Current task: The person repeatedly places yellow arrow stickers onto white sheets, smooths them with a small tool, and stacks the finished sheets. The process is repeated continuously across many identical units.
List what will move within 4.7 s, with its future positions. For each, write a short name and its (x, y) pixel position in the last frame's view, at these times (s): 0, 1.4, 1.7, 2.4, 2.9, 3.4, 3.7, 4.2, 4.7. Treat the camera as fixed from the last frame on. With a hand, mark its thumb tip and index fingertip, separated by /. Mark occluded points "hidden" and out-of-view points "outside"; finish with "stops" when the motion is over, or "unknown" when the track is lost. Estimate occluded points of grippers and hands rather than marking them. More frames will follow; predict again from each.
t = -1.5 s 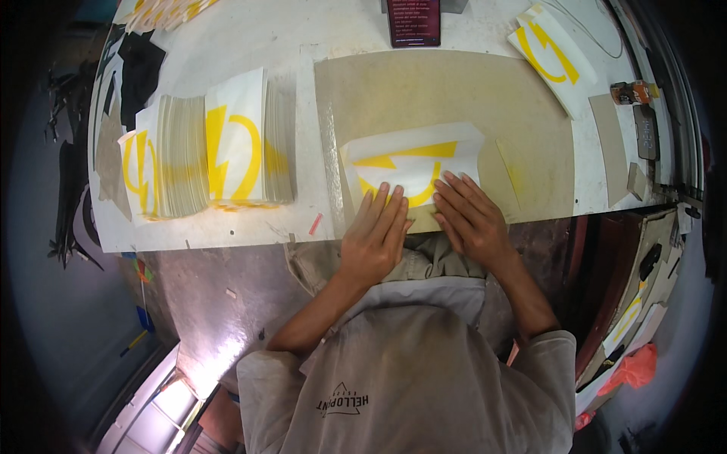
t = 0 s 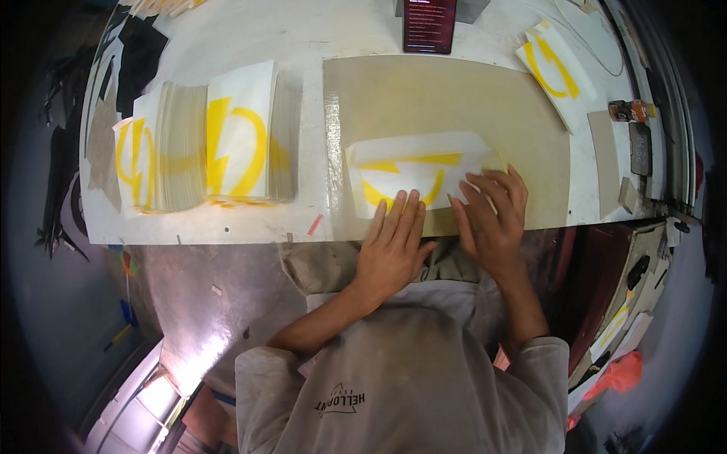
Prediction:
white sheet with yellow lightning logo: (416, 174) (416, 175) (416, 175) (416, 174) (418, 175) (421, 168) (431, 172) (421, 172) (417, 171)
left hand: (431, 244)/(421, 204) (407, 213)/(423, 194) (405, 214)/(422, 194) (411, 211)/(421, 190) (408, 203)/(391, 155) (413, 200)/(389, 155) (420, 198)/(389, 152) (414, 203)/(380, 156) (413, 202)/(377, 155)
right hand: (457, 204)/(462, 184) (469, 161)/(468, 148) (471, 154)/(472, 142) (393, 146)/(405, 143) (391, 193)/(391, 152) (405, 204)/(420, 149) (499, 176)/(529, 157) (510, 180)/(516, 168) (453, 200)/(457, 189)

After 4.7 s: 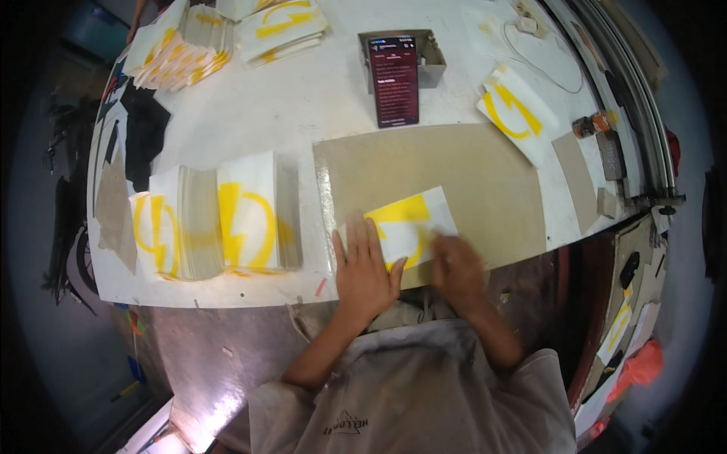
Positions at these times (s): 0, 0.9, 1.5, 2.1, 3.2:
white sheet with yellow lightning logo: (401, 230) (416, 219) (401, 199) hidden (250, 210)
small translucent yellow smoothing tool: hidden (437, 230) (441, 246) (417, 270) (474, 269)
left hand: (401, 258)/(365, 221) (401, 213)/(403, 179) (404, 237)/(408, 198) unknown
right hand: (436, 250)/(437, 241) (452, 243)/(447, 225) (446, 249)/(437, 239) (430, 281)/(426, 261) (494, 246)/(498, 235)

